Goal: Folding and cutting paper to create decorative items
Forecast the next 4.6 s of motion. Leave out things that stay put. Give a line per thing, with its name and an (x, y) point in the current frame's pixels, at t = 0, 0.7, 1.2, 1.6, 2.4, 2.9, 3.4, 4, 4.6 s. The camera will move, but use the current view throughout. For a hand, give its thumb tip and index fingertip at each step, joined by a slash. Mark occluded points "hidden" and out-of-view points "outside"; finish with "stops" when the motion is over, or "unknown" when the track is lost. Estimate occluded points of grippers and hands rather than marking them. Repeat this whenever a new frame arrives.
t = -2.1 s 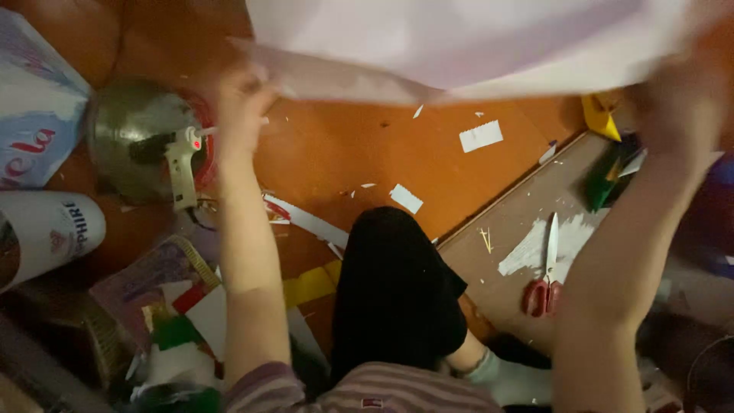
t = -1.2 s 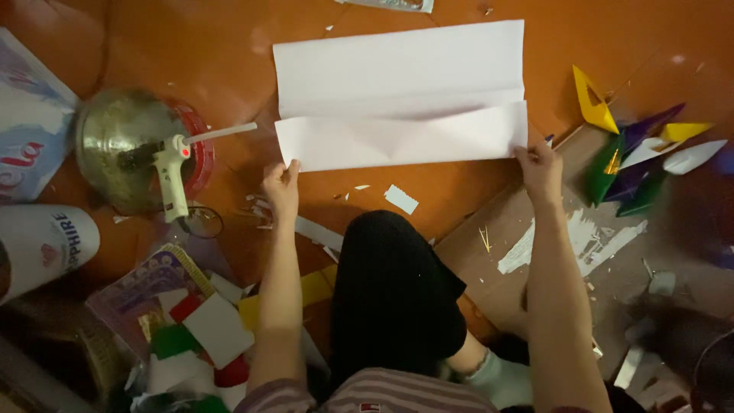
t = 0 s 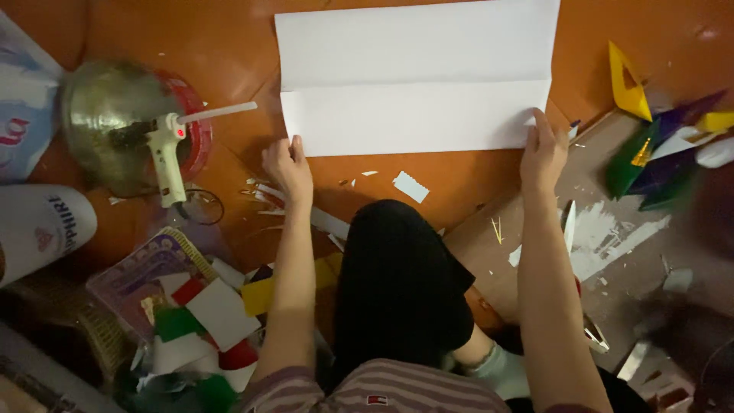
large white paper sheet: (416, 80) (418, 78) (418, 77) (417, 75) (418, 76) (418, 73) (410, 78) (416, 91) (418, 113)
left hand: (297, 135)/(293, 148) (295, 130)/(293, 142) (388, 125)/(385, 92) (390, 123)/(384, 87) (386, 118)/(384, 85) (387, 120)/(385, 86) (381, 141)/(379, 103) (382, 144)/(380, 105) (383, 143)/(374, 110)
right hand: (533, 127)/(537, 108) (533, 125)/(535, 108) (532, 123)/(535, 105) (537, 121)/(536, 103) (539, 119)/(537, 99) (382, 110)/(388, 80) (519, 78)/(549, 47) (413, 40)/(410, 39) (408, 141)/(381, 116)

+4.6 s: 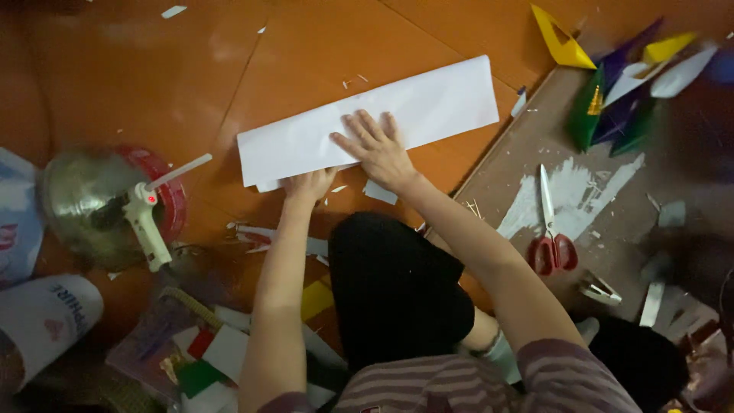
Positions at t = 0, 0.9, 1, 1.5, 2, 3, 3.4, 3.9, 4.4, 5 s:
left hand: (345, 159)/(328, 130) (264, 185)/(253, 171) (274, 198)/(268, 186) (345, 130)/(331, 103) (347, 136)/(333, 105) (360, 141)/(333, 106) (328, 135)/(302, 111) (286, 155)/(254, 137) (344, 131)/(337, 103) (287, 155)/(266, 127)
right hand: (366, 151)/(332, 135) (346, 169)/(332, 139) (344, 172)/(332, 139) (359, 153)/(346, 125) (335, 118)/(334, 86) (416, 102)/(426, 62) (420, 102)/(436, 65) (428, 106)/(446, 68) (427, 100)/(443, 61) (314, 150)/(303, 118)

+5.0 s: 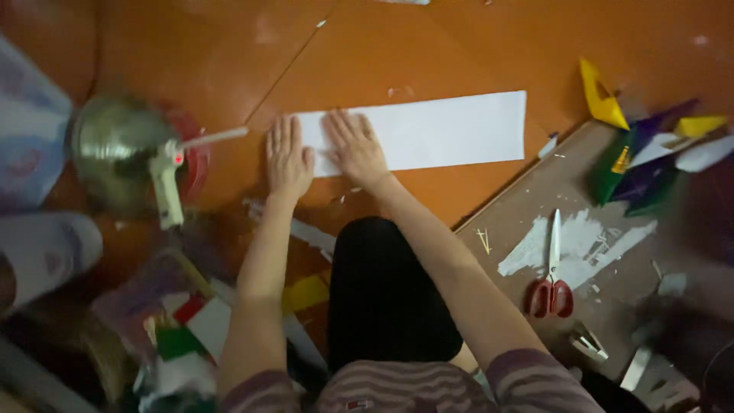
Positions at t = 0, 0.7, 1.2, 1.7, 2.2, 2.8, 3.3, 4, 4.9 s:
large white paper sheet: (404, 134) (398, 139) (469, 150) (525, 334) outside outside outside outside (430, 406)
red-handled scissors: (552, 274) (552, 274) (552, 274) (552, 274) (552, 274) (561, 365) outside outside outside
left hand: (310, 148)/(296, 116) (394, 114)/(390, 111) (411, 183)/(412, 177) (496, 397)/(484, 405) outside (523, 402)/(514, 389) (518, 407)/(512, 387) outside/(515, 399) (531, 401)/(523, 381)
right hand: (336, 149)/(334, 116) (488, 123)/(518, 87) (554, 181)/(576, 142) (542, 294)/(554, 296) (433, 405)/(430, 373) (530, 365)/(543, 342) outside outside outside

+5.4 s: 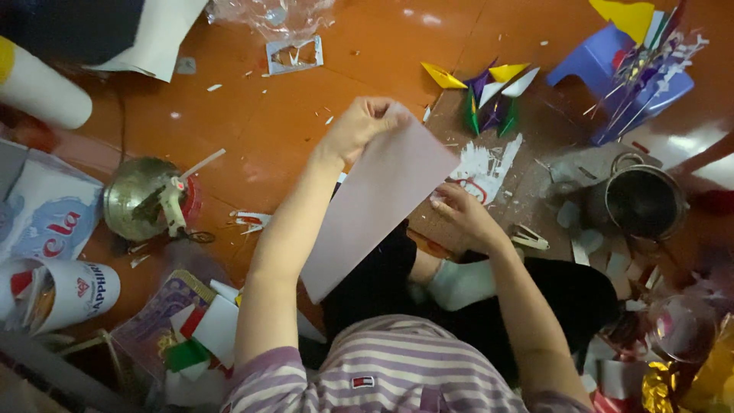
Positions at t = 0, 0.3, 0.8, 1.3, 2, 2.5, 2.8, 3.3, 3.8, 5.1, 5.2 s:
large white paper sheet: (376, 201) (386, 157) (400, 164) (395, 147) (385, 209) (388, 196) (387, 177) (397, 172) (398, 223) (373, 214) (366, 223)
left hand: (412, 125)/(411, 121) (396, 44)/(400, 41) (384, 161)/(374, 137) (366, 154)/(363, 149) (350, 161)/(359, 162) (365, 193)/(356, 185) (359, 182)/(353, 181) (376, 187)/(370, 176) (365, 194)/(375, 184) (344, 185)/(338, 171) (335, 178)/(331, 177)
right hand: (435, 204)/(431, 195) (414, 190)/(407, 205) (423, 168)/(413, 167) (427, 162)/(425, 161) (423, 172)/(409, 166) (434, 158)/(420, 149) (419, 166)/(423, 146) (406, 187)/(411, 177) (421, 197)/(411, 192) (387, 228)/(387, 232) (383, 238)/(385, 244)

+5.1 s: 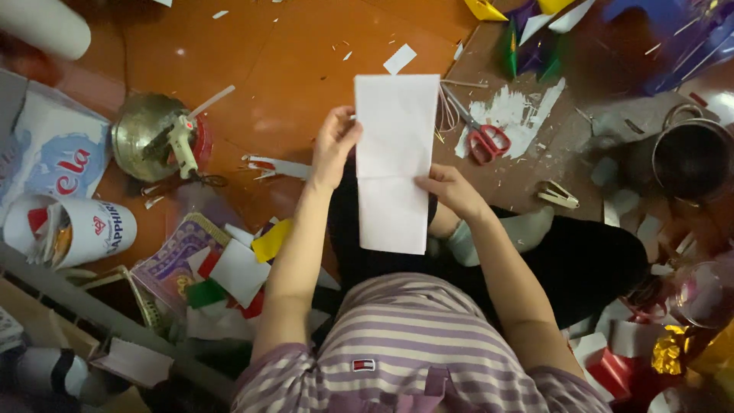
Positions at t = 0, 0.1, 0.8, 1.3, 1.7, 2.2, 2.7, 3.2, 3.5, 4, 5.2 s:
large white paper sheet: (396, 161) (388, 170) (391, 176) (407, 174) (408, 176) (409, 177) (408, 150) (421, 123) (426, 119) (420, 166) (431, 135)
left hand: (365, 127)/(359, 110) (356, 118)/(352, 118) (371, 111)/(365, 134) (376, 122)/(372, 138) (378, 113)/(375, 127) (395, 119)/(397, 115) (382, 86)/(378, 69) (401, 122)/(397, 119) (399, 127)/(398, 121) (383, 120)/(395, 105) (403, 137)/(394, 119)
right hand: (411, 177)/(409, 181) (405, 187)/(407, 194) (424, 133)/(427, 127) (441, 115)/(443, 122) (444, 112)/(442, 118) (424, 124)/(447, 91) (430, 133)/(428, 136) (446, 124)/(444, 103) (443, 121)/(443, 107) (459, 135)/(447, 125) (480, 109)/(471, 128)

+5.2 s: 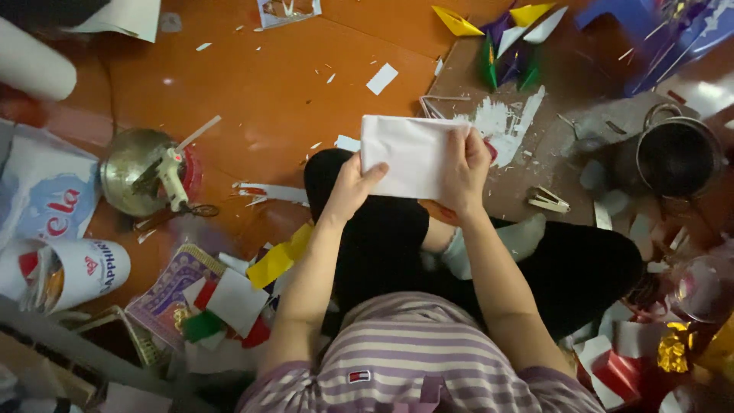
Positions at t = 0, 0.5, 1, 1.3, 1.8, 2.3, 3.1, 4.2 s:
large white paper sheet: (413, 157) (400, 94) (400, 88) (394, 96) (400, 89) (390, 70) (393, 80) (397, 84)
red-handled scissors: (487, 149) (487, 149) (487, 149) (487, 149) (463, 166) (435, 158) (404, 122) (405, 107)
left hand: (384, 162)/(375, 144) (386, 92)/(381, 97) (379, 94)/(361, 104) (374, 107)/(367, 111) (388, 94)/(384, 100) (390, 85)/(387, 85) (385, 87)/(381, 92) (389, 91)/(386, 98)
right hand: (458, 129)/(451, 147) (409, 137)/(431, 110) (418, 111)/(416, 113) (432, 126)/(439, 120) (450, 187)/(454, 170) (422, 171)/(425, 166) (399, 112)/(388, 126) (396, 98)/(391, 112)

